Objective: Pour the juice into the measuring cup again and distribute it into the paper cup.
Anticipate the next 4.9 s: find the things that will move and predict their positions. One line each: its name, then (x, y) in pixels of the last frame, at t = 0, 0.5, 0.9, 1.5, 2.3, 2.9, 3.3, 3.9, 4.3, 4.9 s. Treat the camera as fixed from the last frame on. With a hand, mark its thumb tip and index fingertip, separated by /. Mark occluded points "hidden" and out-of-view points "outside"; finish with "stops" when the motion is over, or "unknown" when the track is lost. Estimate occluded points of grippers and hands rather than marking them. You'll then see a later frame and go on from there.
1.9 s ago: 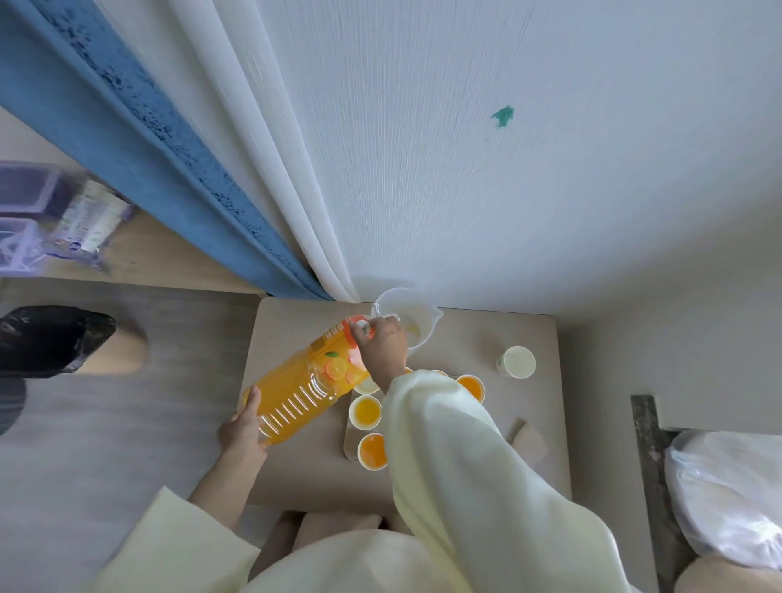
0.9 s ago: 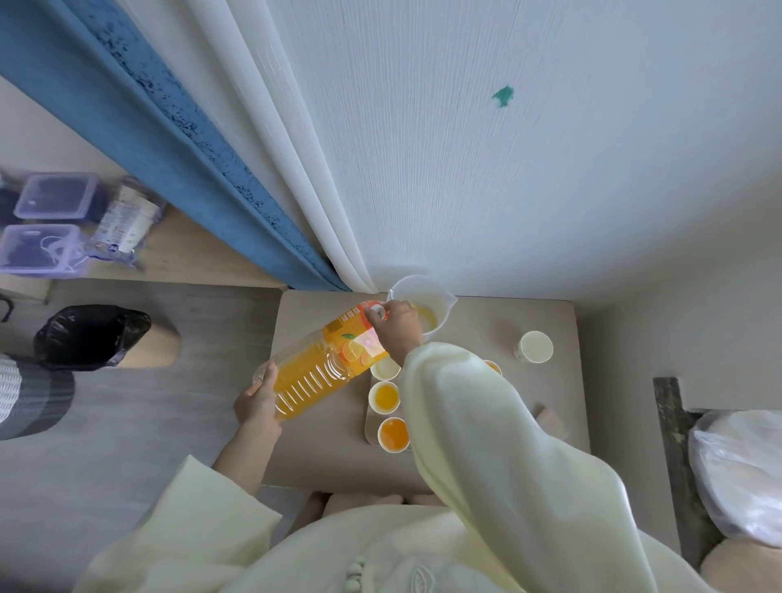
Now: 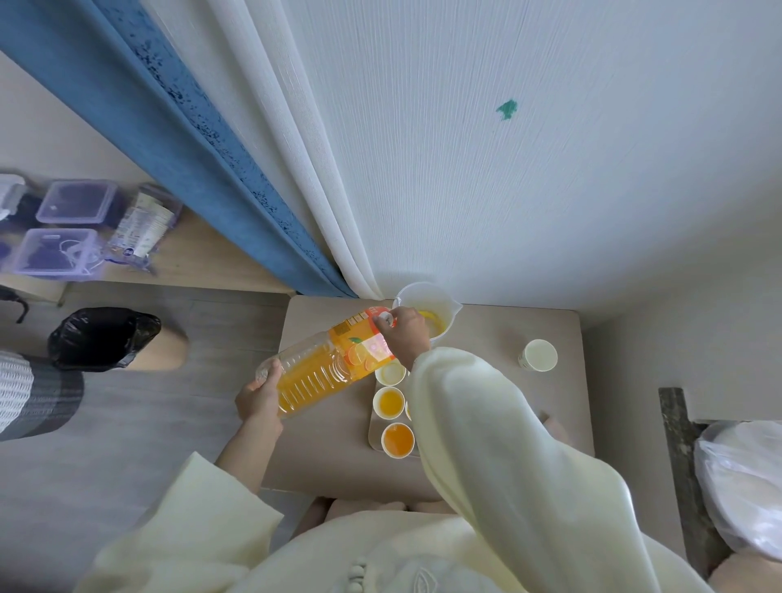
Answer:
left hand: (279, 358)/(277, 381) (278, 360)/(276, 382) (277, 357)/(275, 379) (276, 355)/(274, 377) (275, 357)/(273, 378) (275, 354)/(271, 376) (273, 353)/(271, 376) (275, 357)/(268, 376) stops

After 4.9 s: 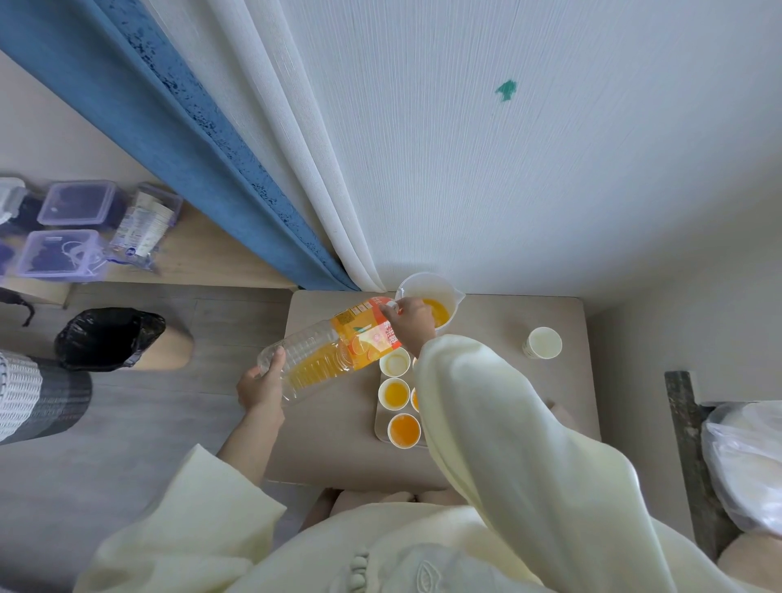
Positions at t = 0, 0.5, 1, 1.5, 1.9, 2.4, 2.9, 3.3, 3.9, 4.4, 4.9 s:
large orange juice bottle: (326, 350) (326, 351) (326, 349) (325, 349) (326, 348) (327, 348) (329, 345) (329, 343) (349, 344) (305, 348) (264, 335)
white bottle cap: (391, 306) (391, 306) (389, 305) (390, 305) (390, 304) (390, 304) (392, 302) (390, 298) (384, 279) (277, 275) (233, 301)
left hand: (278, 348)/(267, 368) (278, 349)/(267, 369) (277, 347)/(270, 368) (277, 346)/(265, 366) (277, 346)/(267, 368) (278, 345)/(267, 366) (280, 344)/(268, 363) (279, 343)/(273, 364) (295, 360)/(302, 376) (281, 380)/(293, 387) (266, 367)/(285, 372)
right hand: (384, 303)/(394, 317) (383, 304)/(393, 319) (382, 302)/(391, 317) (381, 303)/(391, 318) (381, 302)/(391, 318) (383, 301)/(393, 317) (383, 298)/(393, 319) (383, 295)/(392, 315) (377, 276)/(394, 301) (266, 273)/(292, 296) (227, 303)/(250, 323)

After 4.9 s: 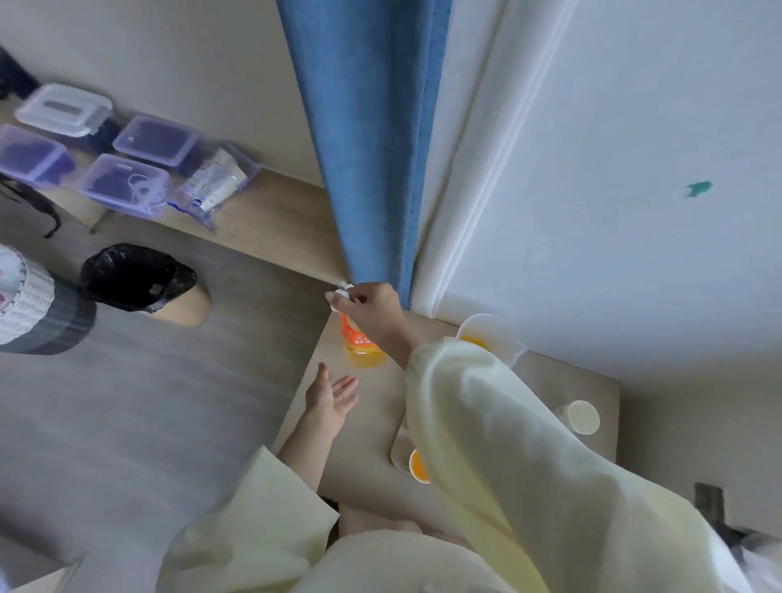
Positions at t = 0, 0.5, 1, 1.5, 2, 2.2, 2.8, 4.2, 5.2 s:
large orange juice bottle: (360, 336) (373, 326) (377, 328) (371, 327) (366, 331) (368, 333) (372, 332) stops
white bottle cap: (341, 295) (365, 292) (367, 294) (353, 305) (345, 300) (349, 309) (369, 312) hidden hidden
left hand: (326, 362)/(336, 372) (359, 298)/(379, 300) (362, 301)/(384, 294) (348, 308)/(371, 301) (341, 297)/(348, 299) (357, 309)/(355, 305) (375, 311)/(363, 306) (360, 317)/(380, 300) (365, 313)/(379, 294)
right hand: (332, 294)/(354, 322) (351, 290)/(362, 310) (357, 290)/(355, 293) (354, 306)/(351, 304) (357, 325)/(363, 329) (373, 340)/(370, 338) (364, 338)/(377, 306) (360, 340)/(376, 317) (360, 336)/(378, 315)

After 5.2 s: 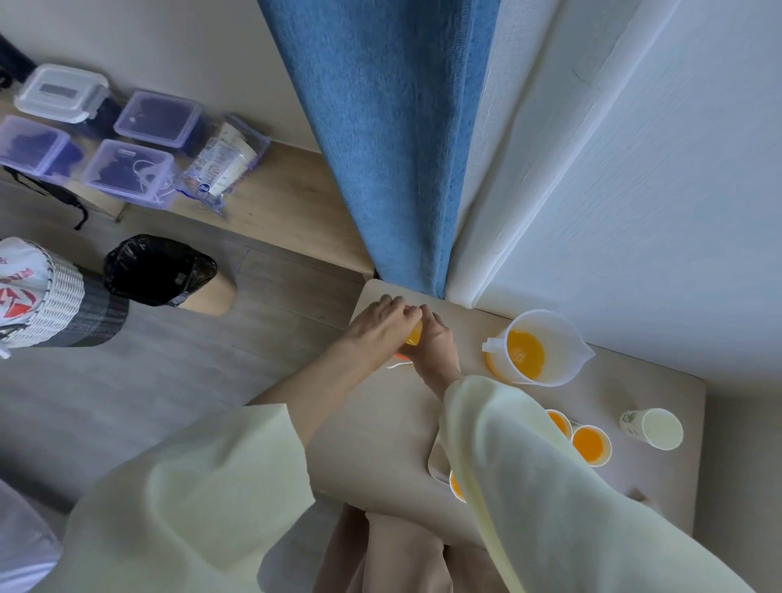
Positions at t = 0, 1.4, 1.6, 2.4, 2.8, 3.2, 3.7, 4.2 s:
large orange juice bottle: (406, 336) (410, 315) (412, 314) (413, 314) (404, 312) stops
clear plastic measuring cup: (539, 350) (539, 350) (539, 350) (539, 350) (539, 350) (538, 349) (564, 346) (529, 414)
left hand: (392, 322)/(409, 297) (395, 295)/(412, 280) (400, 291)/(410, 277) (422, 325)/(421, 303) (497, 361)/(491, 355) (498, 356)/(490, 371) (548, 341)/(513, 366) (511, 419)/(490, 450)
right hand: (388, 346)/(409, 319) (393, 318)/(415, 286) (395, 318)/(415, 282) (473, 370)/(468, 381) (555, 375)/(559, 384) (553, 385)/(559, 368) (590, 383)/(585, 364) (571, 424)/(561, 406)

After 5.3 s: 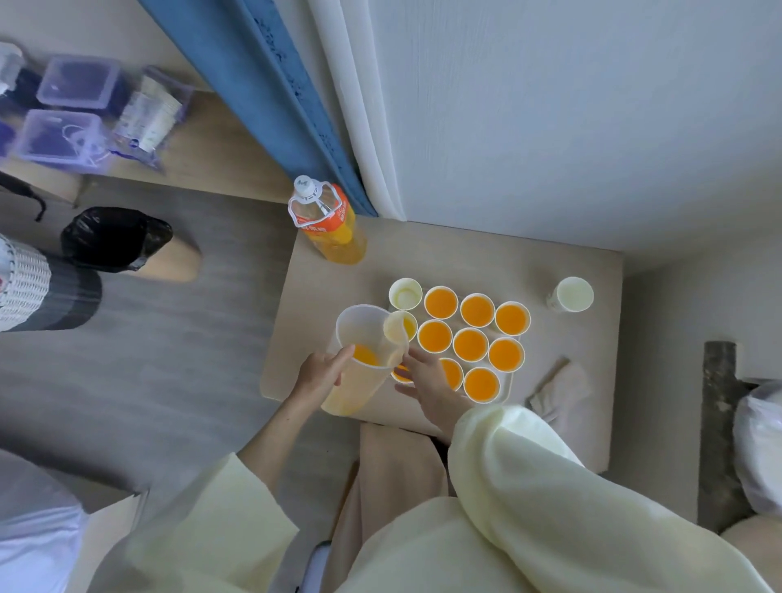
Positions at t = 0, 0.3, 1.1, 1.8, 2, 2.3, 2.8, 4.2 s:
left hand: (352, 347)/(336, 378) (353, 344)/(337, 376) (366, 337)/(351, 368) (369, 333)/(356, 364) (368, 332)/(356, 363) (367, 332)/(356, 361) stops

